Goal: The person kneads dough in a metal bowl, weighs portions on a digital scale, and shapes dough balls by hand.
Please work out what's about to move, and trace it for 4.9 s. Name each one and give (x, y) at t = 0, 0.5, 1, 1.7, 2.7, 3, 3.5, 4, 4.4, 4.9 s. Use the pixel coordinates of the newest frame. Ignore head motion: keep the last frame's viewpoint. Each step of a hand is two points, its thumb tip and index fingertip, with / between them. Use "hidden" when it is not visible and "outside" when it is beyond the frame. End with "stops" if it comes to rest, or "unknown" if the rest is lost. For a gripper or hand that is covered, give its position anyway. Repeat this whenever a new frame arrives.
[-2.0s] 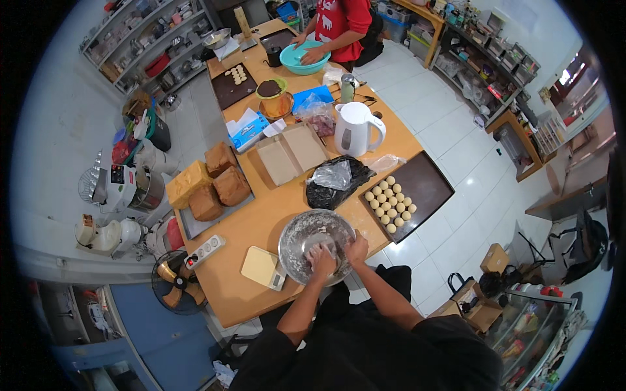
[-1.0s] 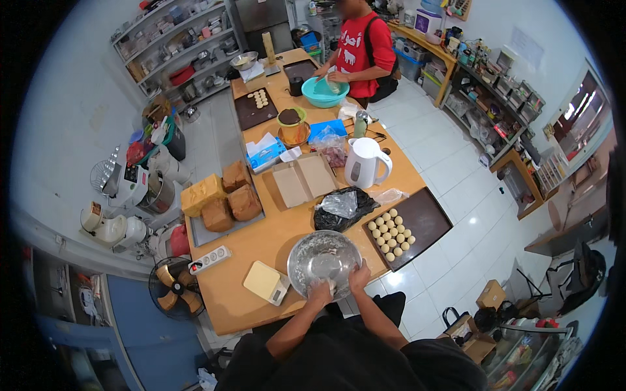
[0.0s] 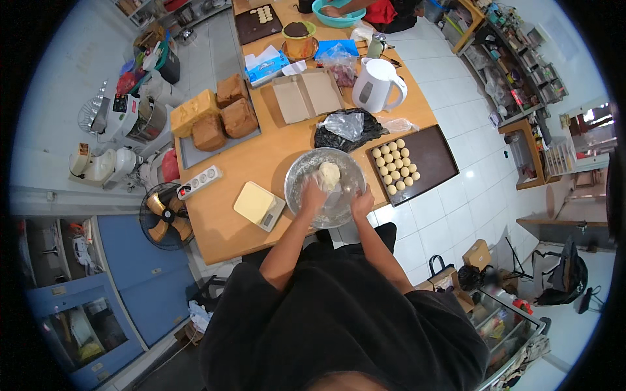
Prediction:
large lump of dough: (329, 175) (343, 196) (288, 135) (348, 168) (339, 191) (337, 197) (336, 184) (333, 192) (335, 189) (340, 193)
left hand: (326, 189)/(317, 177) (340, 207)/(339, 189) (298, 159)/(269, 147) (348, 172)/(342, 156) (345, 180)/(340, 176) (339, 182)/(335, 178) (344, 178)/(333, 166) (351, 194)/(347, 170) (350, 190)/(350, 175) (331, 192)/(330, 181)

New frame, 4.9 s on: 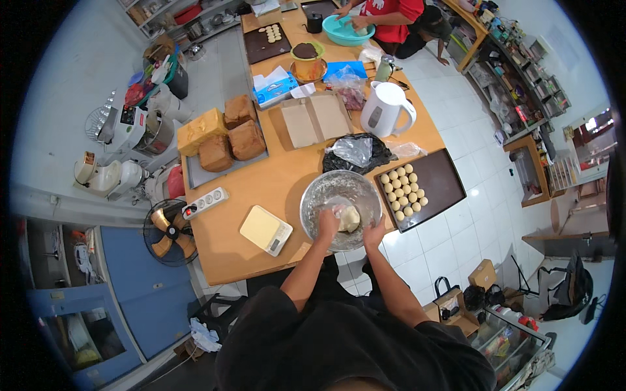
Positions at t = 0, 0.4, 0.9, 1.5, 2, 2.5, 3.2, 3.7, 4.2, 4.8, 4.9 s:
large lump of dough: (347, 218) (349, 216) (344, 216) (351, 216) (337, 235) (339, 220) (344, 232) (333, 229) (337, 218) (335, 222) (338, 229)
left hand: (339, 217)/(338, 206) (350, 220)/(345, 205) (340, 212)/(336, 208) (351, 219)/(352, 212) (341, 239)/(334, 230) (354, 206)/(349, 205) (351, 230)/(348, 223) (342, 221)/(336, 225) (349, 200)/(344, 199) (349, 207)/(344, 200) (355, 222)/(350, 213)

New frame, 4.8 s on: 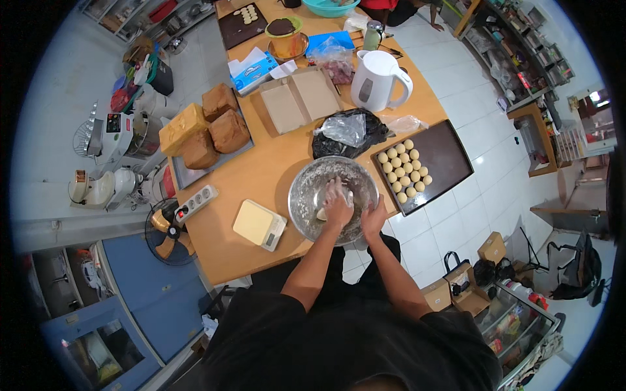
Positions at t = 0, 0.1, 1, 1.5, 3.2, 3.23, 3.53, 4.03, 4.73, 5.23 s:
large metal mixing bowl: (334, 200) (333, 200) (333, 202) (337, 199) (333, 207) (334, 206) (341, 193) (339, 184) (331, 207) (331, 202)
large lump of dough: (332, 209) (335, 216) (330, 213) (334, 208) (356, 209) (356, 209) (356, 209) (342, 208) (361, 185) (355, 190)
left hand: (347, 192)/(341, 184) (353, 207)/(348, 197) (347, 199)/(340, 195) (354, 205)/(355, 195) (342, 203)/(340, 192) (342, 203)/(339, 193) (326, 186)/(326, 184) (324, 193)/(319, 187) (353, 182)/(344, 180) (340, 185)/(330, 176)
right hand: (372, 204)/(377, 196) (371, 205)/(377, 196) (370, 204)/(376, 197) (367, 181)/(378, 171) (367, 194)/(367, 189) (367, 194)/(367, 190) (373, 183)/(378, 181) (374, 176)/(377, 173) (365, 193)/(365, 188) (367, 197)/(369, 191)

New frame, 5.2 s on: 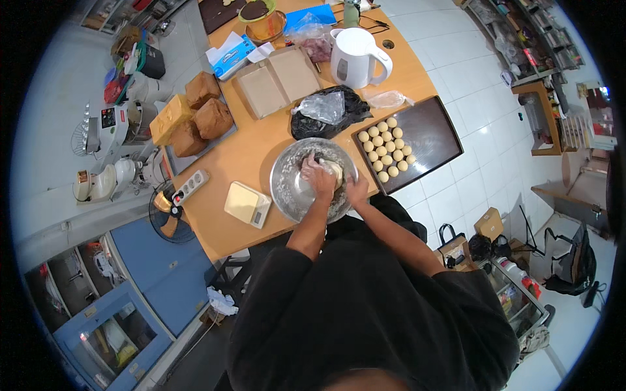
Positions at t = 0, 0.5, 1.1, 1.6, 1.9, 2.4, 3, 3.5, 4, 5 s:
large metal mixing bowl: (313, 181) (315, 171) (317, 170) (323, 174) (333, 168) (325, 175) stops
large lump of dough: (331, 173) (335, 185) (333, 167) (338, 173) (331, 178) (323, 194) (318, 185) (323, 184) (319, 174) (321, 184)
left hand: (323, 163)/(313, 154) (330, 196)/(324, 187) (334, 170)/(321, 155) (334, 178)/(328, 168) (330, 180)/(323, 169) (322, 179)/(318, 181) (317, 178)/(313, 178) (325, 181)/(317, 180) (317, 157)/(313, 159) (286, 184)/(288, 179)
right hand: (350, 175)/(352, 168) (352, 159)/(351, 149) (354, 162)/(356, 151) (360, 162)/(364, 152) (367, 161)/(374, 145) (328, 199)/(317, 175) (320, 188)/(312, 173) (326, 185)/(319, 173) (313, 181)/(313, 156) (331, 184)/(323, 165)

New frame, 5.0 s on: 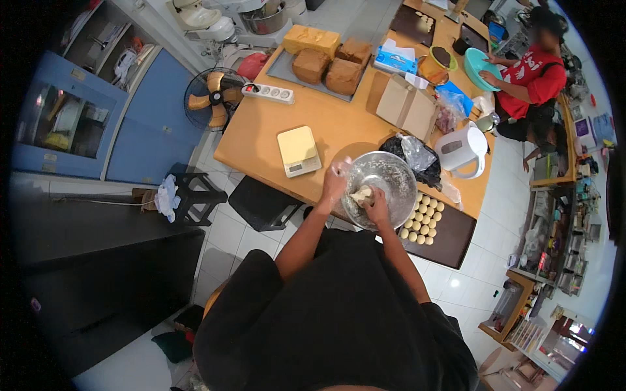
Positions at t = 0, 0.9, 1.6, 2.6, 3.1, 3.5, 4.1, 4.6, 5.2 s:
small piece of dough: (342, 166) (288, 141) (294, 143) stops
left hand: (346, 169)/(349, 168) (288, 144)/(286, 139) (327, 144)/(327, 141) (366, 201)/(367, 196) (373, 188)/(375, 183) (364, 190)/(365, 185) (379, 203)/(378, 192) (370, 200)/(371, 186) (357, 188)/(357, 182)
right hand: (364, 203)/(372, 186) (366, 203)/(374, 190) (360, 204)/(363, 187) (366, 200)/(368, 188) (354, 197)/(361, 183) (367, 188)/(362, 183) (383, 194)/(378, 192) (374, 187)/(367, 184) (374, 187)/(372, 183)

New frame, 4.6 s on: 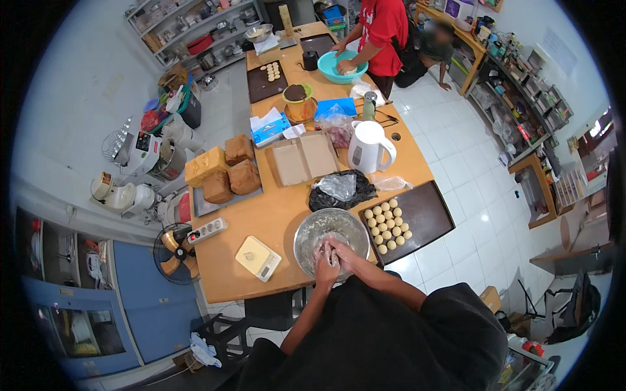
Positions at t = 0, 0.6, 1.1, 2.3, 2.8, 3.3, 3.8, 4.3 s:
small scrap of dough: hidden hidden (328, 262) (328, 256) (325, 252) (325, 247) (254, 260) (249, 258)
left hand: (332, 252)/(325, 241) (319, 250)/(316, 245) (328, 260)/(327, 255) (329, 260)/(329, 253) (330, 249)/(326, 243) (326, 250)/(321, 244) (261, 256)/(255, 255) (253, 259)/(249, 257)
right hand: (328, 239)/(322, 241) (328, 239)/(328, 235) (334, 243)/(335, 244) (335, 240)/(334, 242) (340, 241)/(337, 243) (331, 241)/(328, 243) (338, 242)/(335, 243) (348, 245)/(343, 246)

